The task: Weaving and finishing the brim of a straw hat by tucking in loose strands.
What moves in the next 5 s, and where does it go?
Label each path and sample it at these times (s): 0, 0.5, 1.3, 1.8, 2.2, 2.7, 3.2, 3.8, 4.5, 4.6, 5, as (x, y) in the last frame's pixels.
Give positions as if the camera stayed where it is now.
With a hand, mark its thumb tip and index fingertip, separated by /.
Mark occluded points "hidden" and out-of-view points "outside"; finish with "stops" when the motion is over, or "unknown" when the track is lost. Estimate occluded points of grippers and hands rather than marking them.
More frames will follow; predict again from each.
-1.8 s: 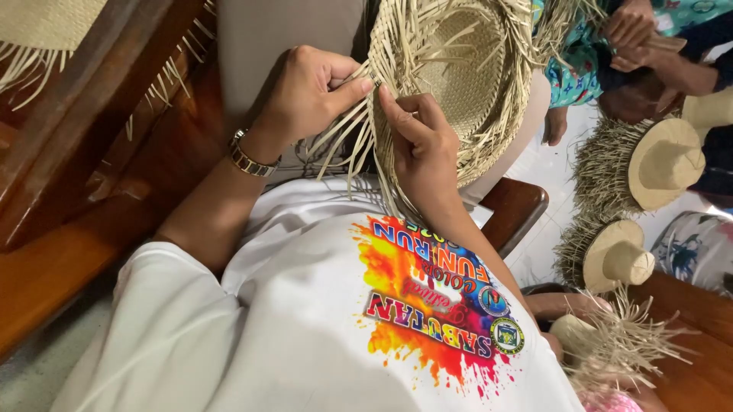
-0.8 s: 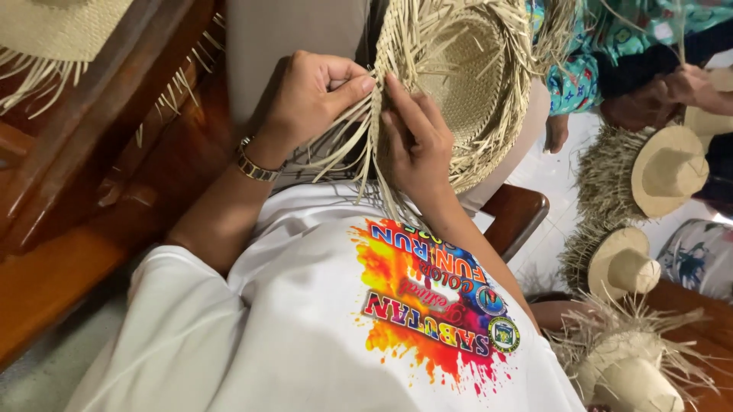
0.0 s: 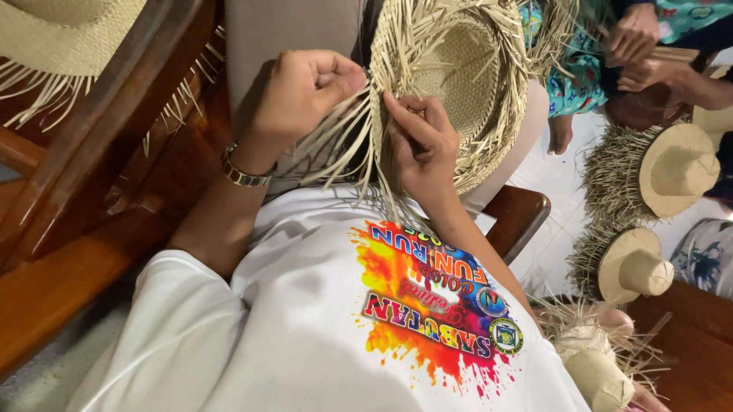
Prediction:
woven straw hat with tucked brim: (450, 87) (452, 82) (464, 79) (463, 79) (475, 79) (472, 81) (473, 81) (469, 78) stops
thin metal weaving needle tool: (399, 121) (389, 99) hidden hidden (408, 102) (406, 101) (408, 103) (406, 99) (408, 105) stops
left hand: (365, 79)/(362, 82) (350, 57)/(351, 42) (386, 122)/(391, 128) (384, 150)/(386, 160) (367, 65)/(394, 92) (378, 83)/(377, 80) (375, 79)/(374, 79) (378, 76)/(377, 76) (379, 80)/(380, 75) (377, 82)/(378, 77) (380, 71)/(380, 72)
right hand: (392, 119)/(387, 95) (393, 116)/(405, 103) (407, 115)/(411, 101) (408, 114)/(414, 102) (409, 115)/(416, 105) (408, 115)/(414, 104) (409, 113)/(418, 101) (406, 113)/(416, 94) (405, 115)/(413, 90) stops

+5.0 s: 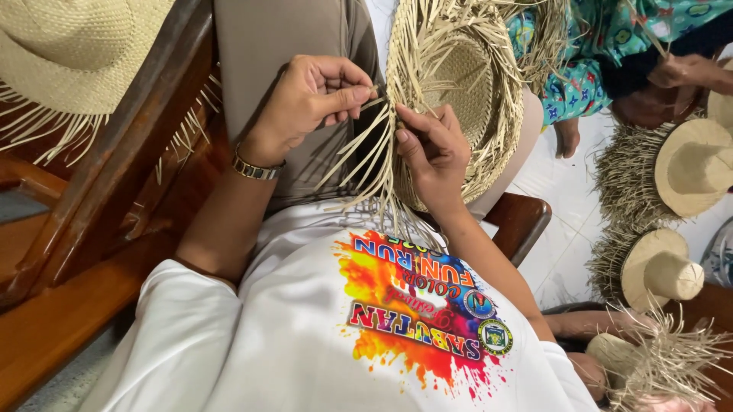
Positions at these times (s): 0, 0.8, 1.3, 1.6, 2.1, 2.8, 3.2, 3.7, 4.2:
woven straw hat with tucked brim: (455, 94) (450, 95) (449, 92) (446, 90) (439, 86) (436, 91) stops
thin metal weaving needle tool: (401, 122) (396, 128) (391, 118) (388, 120) (398, 140) (395, 152) (400, 168) (420, 202) (426, 205)
left hand: (373, 92)/(373, 92) (362, 90)/(377, 85) (350, 73)/(340, 78) (367, 102)/(372, 103) (365, 100)/(370, 101) (364, 99)/(369, 109) (362, 100)/(365, 93) (367, 97)/(364, 80) (364, 90)/(367, 87)
right hand: (397, 130)/(402, 107) (390, 134)/(394, 110) (393, 128)/(403, 122) (390, 130)/(396, 121) (397, 151)/(399, 147) (394, 159)/(398, 162) (398, 178)/(400, 178) (416, 203)/(418, 203) (421, 208)/(425, 209)

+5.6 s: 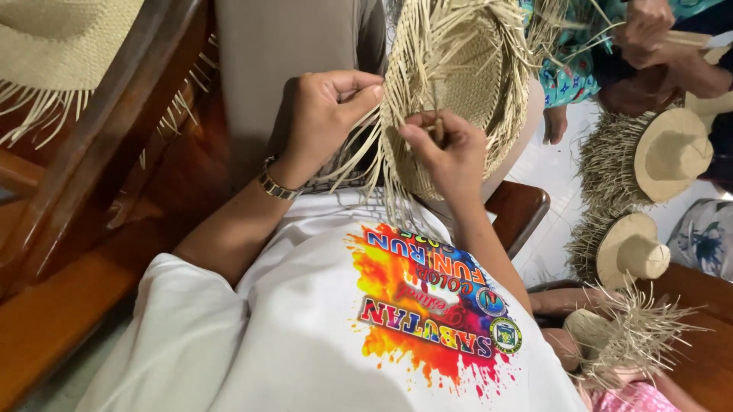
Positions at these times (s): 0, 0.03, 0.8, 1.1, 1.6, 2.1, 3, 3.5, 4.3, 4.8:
thin metal weaving needle tool: (438, 121) (436, 121) (426, 131) (415, 130) (407, 125) (406, 124) (405, 126) (403, 127) (398, 122) (396, 116)
left hand: (381, 89)/(386, 83) (382, 89)/(385, 84) (384, 98)/(376, 114) (386, 98)/(375, 114) (385, 100)/(369, 117) (383, 95)/(373, 113) (384, 97)/(373, 113) (384, 97)/(374, 111) (378, 92)/(369, 114) (332, 62)/(379, 83)
right hand: (403, 127)/(406, 127) (401, 125)/(406, 128) (433, 161)/(427, 132) (428, 158)/(420, 132) (427, 156)/(415, 130) (418, 151)/(414, 131) (414, 147)/(409, 129) (406, 146)/(410, 125) (401, 132)/(399, 112) (397, 126)/(398, 103)

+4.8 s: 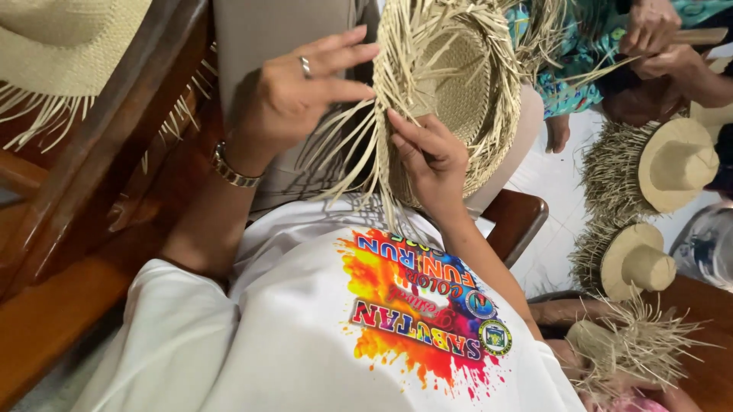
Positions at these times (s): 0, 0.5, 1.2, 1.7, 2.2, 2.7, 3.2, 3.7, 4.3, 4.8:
thin metal weaving needle tool: (392, 126) (399, 128) (401, 129) (400, 130) (404, 130) (398, 126) (388, 126) (386, 137) (415, 181) (424, 194)
left hand: (328, 74)/(372, 94) (363, 77)/(380, 106) (370, 100)/(367, 107) (374, 96)/(367, 103) (370, 91)/(390, 88) (364, 66)/(362, 85) (377, 110)/(363, 133) (363, 100)/(366, 103) (360, 100)/(360, 86) (362, 94)/(364, 91)
right hand: (393, 135)/(393, 114) (398, 138)/(397, 114) (399, 137)/(401, 117) (400, 139)/(401, 117) (403, 137)/(404, 115) (394, 138)/(402, 123) (390, 140)/(393, 128) (395, 154)/(395, 140) (416, 188)/(416, 177) (423, 198)/(422, 188)

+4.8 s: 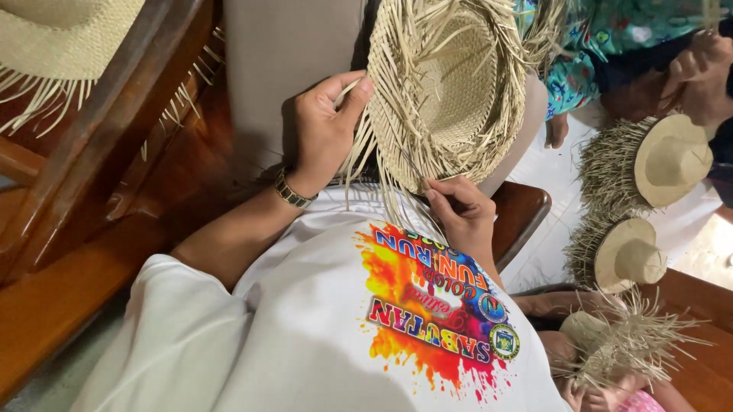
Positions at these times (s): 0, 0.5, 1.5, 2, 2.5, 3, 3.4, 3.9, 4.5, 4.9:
woven straw hat with tucked brim: (448, 78) (448, 79) (454, 79) (452, 81) (462, 84) (464, 83) (470, 75) stops
thin metal weaving needle tool: (429, 187) (433, 186) (439, 147) (484, 131) (445, 117) (435, 104) (450, 108) (397, 112) (390, 110) (390, 109)
left hand: (370, 82)/(370, 80) (363, 68)/(365, 66) (375, 82)/(374, 85) (368, 91)/(372, 90) (371, 100)/(378, 100) (373, 102)/(342, 117) (373, 105)/(341, 119) (365, 106)/(363, 115) (361, 102)/(361, 111) (367, 97)/(361, 110)
right hand: (428, 191)/(427, 181) (425, 188)/(425, 163) (442, 145)/(432, 129) (472, 115)/(485, 121) (405, 120)/(408, 124) (395, 113)/(411, 114) (414, 116)/(426, 100) (414, 140)/(400, 118) (418, 140)/(395, 122) (412, 136)/(398, 115)

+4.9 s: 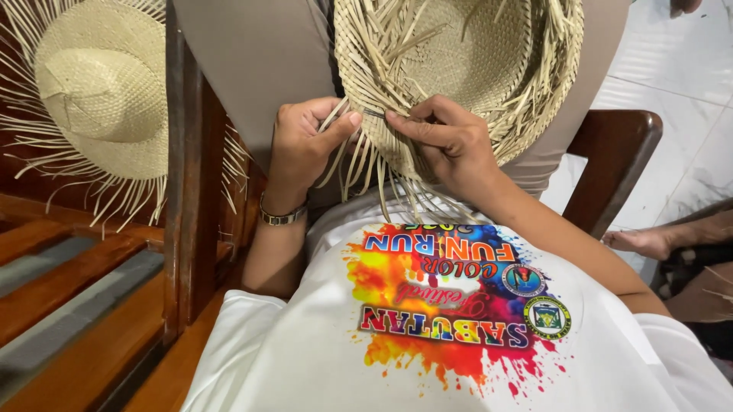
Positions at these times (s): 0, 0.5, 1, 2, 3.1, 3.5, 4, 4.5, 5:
woven straw hat with tucked brim: (459, 46) (468, 43) (474, 47) (471, 45) (479, 37) (476, 41) (484, 28) (480, 26) (470, 37)
thin metal weaving needle tool: (380, 116) (381, 112) (383, 113) (376, 111) (392, 106) (397, 115) (401, 109) (396, 111) (389, 104)
left hand: (355, 113)/(355, 126) (354, 109)/(356, 120) (360, 113)/(358, 119) (360, 112)/(362, 115) (307, 94)/(338, 85) (361, 92)/(369, 103) (361, 112)/(369, 118) (359, 109)/(356, 119) (354, 87)/(344, 76)
right hand: (415, 130)/(388, 121) (408, 126)/(392, 122) (407, 125)/(395, 123) (415, 136)/(386, 121) (391, 115)/(393, 103) (396, 120)/(398, 108) (398, 117)/(396, 114) (399, 119)/(399, 113) (395, 114)/(395, 100)

